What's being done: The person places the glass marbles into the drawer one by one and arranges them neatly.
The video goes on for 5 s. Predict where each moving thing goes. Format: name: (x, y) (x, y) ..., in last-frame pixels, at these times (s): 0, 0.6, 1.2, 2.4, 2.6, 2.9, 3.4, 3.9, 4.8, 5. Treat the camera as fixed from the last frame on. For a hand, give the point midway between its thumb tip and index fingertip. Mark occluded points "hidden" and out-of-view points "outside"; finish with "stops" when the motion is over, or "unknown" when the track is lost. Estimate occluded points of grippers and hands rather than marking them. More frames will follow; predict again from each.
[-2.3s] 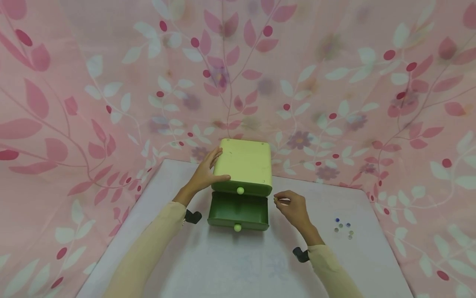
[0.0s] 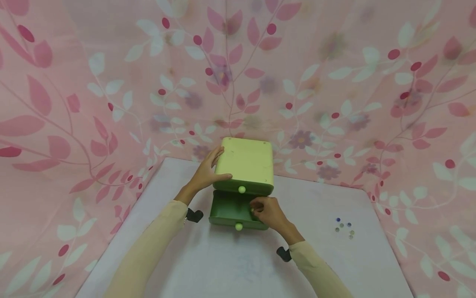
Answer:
right hand: (250, 210) (252, 212) (251, 212) (251, 212) (251, 211) (250, 212) (248, 210) (252, 210) (288, 205) (300, 205)

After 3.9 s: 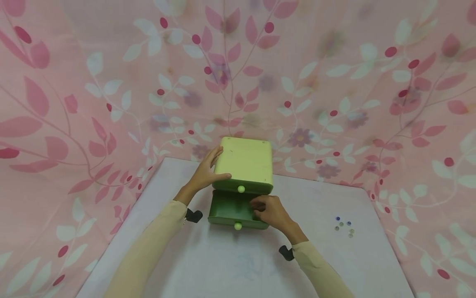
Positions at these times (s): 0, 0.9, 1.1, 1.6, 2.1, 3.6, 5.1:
right hand: (251, 209) (287, 204) (299, 204) (323, 214) (344, 224) (343, 234) (339, 228)

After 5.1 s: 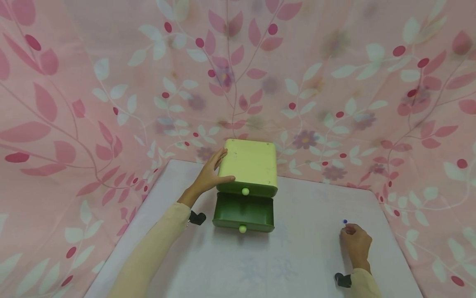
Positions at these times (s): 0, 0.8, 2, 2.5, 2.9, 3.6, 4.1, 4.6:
clear greyish glass marble: (344, 232) (339, 220) (307, 202) (291, 198) (282, 202) (269, 206) (262, 208) (257, 211)
right hand: (346, 231) (340, 220) (307, 202) (291, 199) (282, 202) (268, 206) (260, 209) (254, 211)

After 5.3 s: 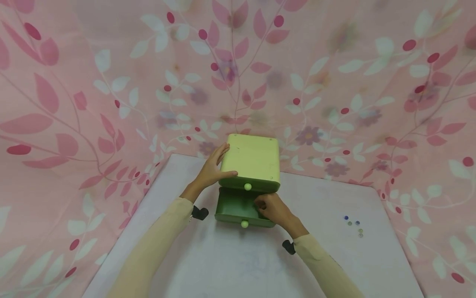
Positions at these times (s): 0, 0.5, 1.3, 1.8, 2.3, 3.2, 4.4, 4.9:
right hand: (256, 209) (256, 209) (255, 207) (257, 208) (267, 206) (315, 197) (356, 223) (362, 228)

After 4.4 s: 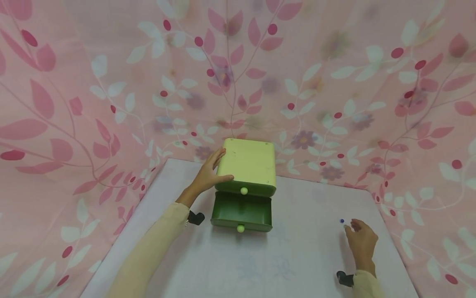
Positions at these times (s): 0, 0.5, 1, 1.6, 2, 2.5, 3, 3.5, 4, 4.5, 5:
clear greenish glass marble: (356, 233) (356, 233) (356, 233) (358, 235) (358, 234) (359, 234) (359, 233) (358, 228) (343, 211) (324, 202) (304, 198)
right hand: (351, 225) (358, 231) (358, 234) (360, 234) (360, 234) (361, 234) (361, 234) (361, 227) (345, 209) (324, 201) (304, 197)

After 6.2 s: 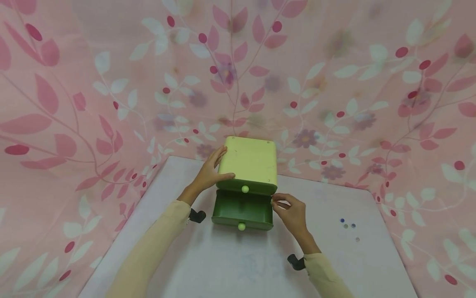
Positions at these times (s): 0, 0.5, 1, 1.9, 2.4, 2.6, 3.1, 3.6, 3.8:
clear greenish glass marble: (272, 199) (261, 206) (257, 210) hidden hidden hidden hidden hidden hidden
right hand: (272, 202) (259, 207) (254, 210) (253, 215) stops

